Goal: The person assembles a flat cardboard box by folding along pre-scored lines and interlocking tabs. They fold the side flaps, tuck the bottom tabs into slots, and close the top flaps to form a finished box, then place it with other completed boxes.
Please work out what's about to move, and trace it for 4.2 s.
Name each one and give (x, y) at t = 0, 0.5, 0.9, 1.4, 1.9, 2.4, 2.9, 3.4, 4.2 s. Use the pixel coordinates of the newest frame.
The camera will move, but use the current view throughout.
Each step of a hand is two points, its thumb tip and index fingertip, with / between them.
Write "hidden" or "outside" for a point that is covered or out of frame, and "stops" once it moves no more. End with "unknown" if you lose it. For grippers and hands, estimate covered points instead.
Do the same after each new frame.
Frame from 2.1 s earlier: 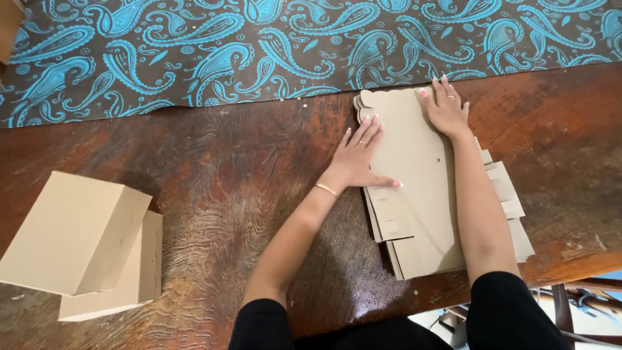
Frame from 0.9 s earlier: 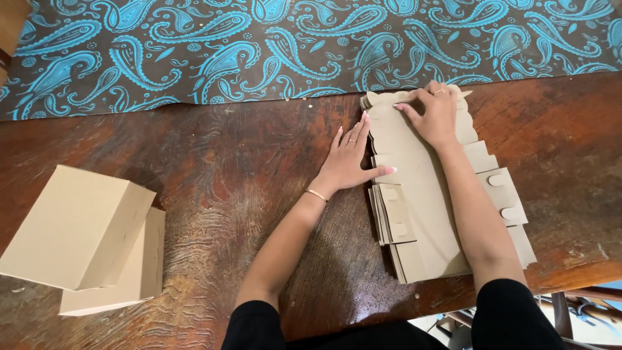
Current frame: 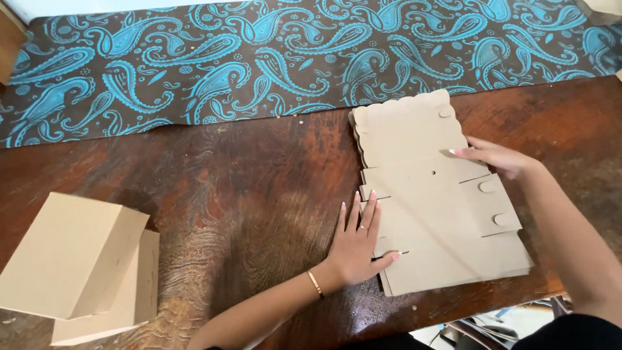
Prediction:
stack of flat cardboard box blanks: (435, 192) (457, 191) (448, 192) (439, 194) (411, 200) (420, 193) stops
left hand: (400, 255)/(378, 203) (400, 258)/(385, 204) (399, 261)/(385, 205) (376, 208)/(372, 193) (375, 161)/(362, 156) (380, 168)/(360, 146) (421, 215)/(414, 174) (421, 288)/(420, 231) (414, 298)/(419, 230)
right hand: (455, 152)/(448, 143) (479, 163)/(473, 154) unknown

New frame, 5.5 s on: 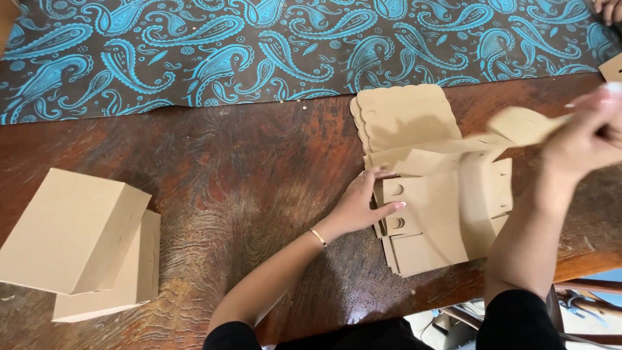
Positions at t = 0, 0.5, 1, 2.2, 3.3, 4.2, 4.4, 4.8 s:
stack of flat cardboard box blanks: (413, 141) (413, 141) (413, 141) (413, 141) (429, 180) (429, 174) stops
scalloped cardboard box blank: (457, 170) (475, 166) (496, 162) (319, 202) stops
left hand: (401, 207)/(387, 166) (396, 221)/(405, 187) (402, 203)/(396, 187) (301, 243)/(286, 206) (338, 293)/(334, 251) (320, 264)/(318, 207) (318, 256)/(322, 218) (322, 310)/(317, 276)

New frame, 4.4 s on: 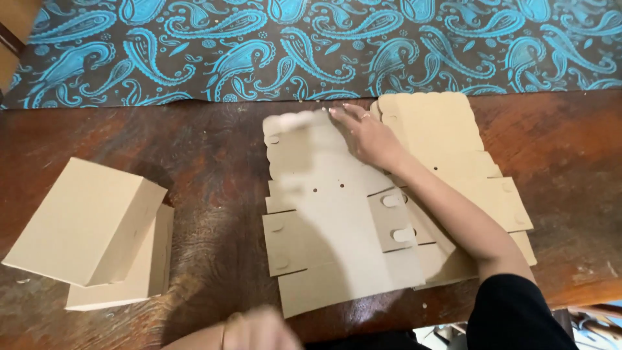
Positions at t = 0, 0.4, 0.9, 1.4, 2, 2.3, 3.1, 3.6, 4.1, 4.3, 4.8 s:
left hand: (333, 263)/(341, 226) (332, 317)/(330, 282) unknown
right hand: (354, 136)/(334, 113) (348, 125)/(345, 121) (359, 120)/(352, 110) (359, 127)/(354, 128) (348, 142)/(350, 134) (328, 160)/(326, 133) (337, 151)/(345, 127) (350, 123)/(348, 123) (337, 135)/(334, 120) stops

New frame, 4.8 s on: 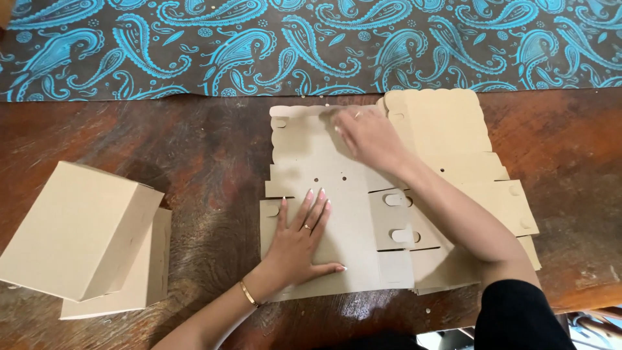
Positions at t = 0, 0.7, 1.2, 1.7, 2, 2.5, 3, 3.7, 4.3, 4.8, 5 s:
scalloped cardboard box blank: (333, 198) (320, 189) (321, 190) (324, 203) (325, 209) (323, 208) (326, 206) (327, 199) (324, 194) (319, 207) (319, 213)
left hand: (343, 273)/(329, 207) (331, 257)/(315, 195) (332, 256)/(317, 195) (333, 257)/(323, 198) (339, 269)/(339, 217) (339, 286)/(345, 238) (339, 262)/(353, 247) (320, 227)/(341, 208) (334, 245)/(340, 209) (337, 229)/(321, 233) (334, 224)/(319, 222)
right hand: (340, 128)/(338, 119) (332, 114)/(331, 110) (332, 119)/(335, 104) (327, 167)/(303, 148) (329, 188)/(297, 166) (328, 192)/(297, 172) (328, 192)/(300, 170) (331, 180)/(318, 161) (342, 167)/(335, 153) (342, 185)/(328, 172) (335, 197)/(326, 182)

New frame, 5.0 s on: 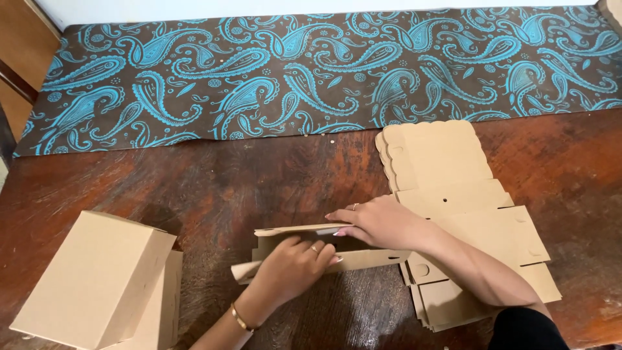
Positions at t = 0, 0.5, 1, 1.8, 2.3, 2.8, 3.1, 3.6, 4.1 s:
scalloped cardboard box blank: (324, 248) (318, 233) (314, 239) (313, 220) (313, 220) (308, 186) (312, 186) (324, 201) (326, 233)
left hand: (339, 259)/(324, 258) (324, 239)/(327, 214) (320, 238)/(325, 217) (333, 258)/(335, 220) (334, 261)/(334, 217) (306, 226)/(289, 177) (302, 224)/(289, 180) (294, 239)/(301, 215) (339, 305)/(327, 251)
right hand: (338, 232)/(330, 216) (354, 197)/(359, 197) (344, 199)/(348, 199) (341, 179)/(344, 178) (344, 182)/(341, 178) (354, 168)/(346, 169) (355, 163)/(345, 160) (354, 175)/(339, 155) (356, 155)/(354, 155)

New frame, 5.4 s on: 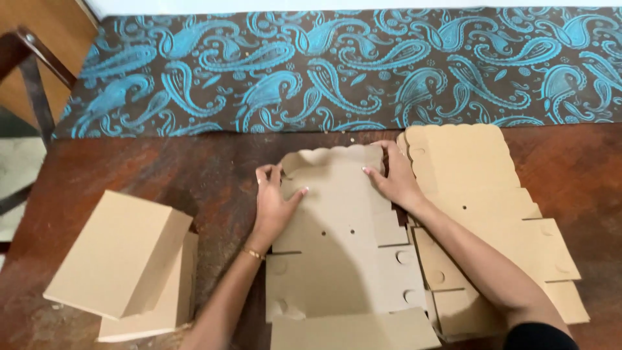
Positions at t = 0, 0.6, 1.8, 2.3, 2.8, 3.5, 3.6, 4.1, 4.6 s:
left hand: (306, 192)/(285, 164) (304, 190)/(297, 164) (306, 191)/(301, 168) (306, 191)/(300, 170) (307, 191)/(300, 168) (306, 193)/(301, 171) (305, 193)/(301, 171) (305, 193)/(302, 169) (306, 195)/(311, 168)
right hand: (366, 168)/(377, 143) (373, 166)/(383, 145) (381, 165)/(386, 154) (375, 162)/(385, 152) (377, 164)/(383, 147) (367, 173)/(373, 144) (371, 172)/(375, 142) (361, 177)/(355, 163) (354, 186)/(352, 163)

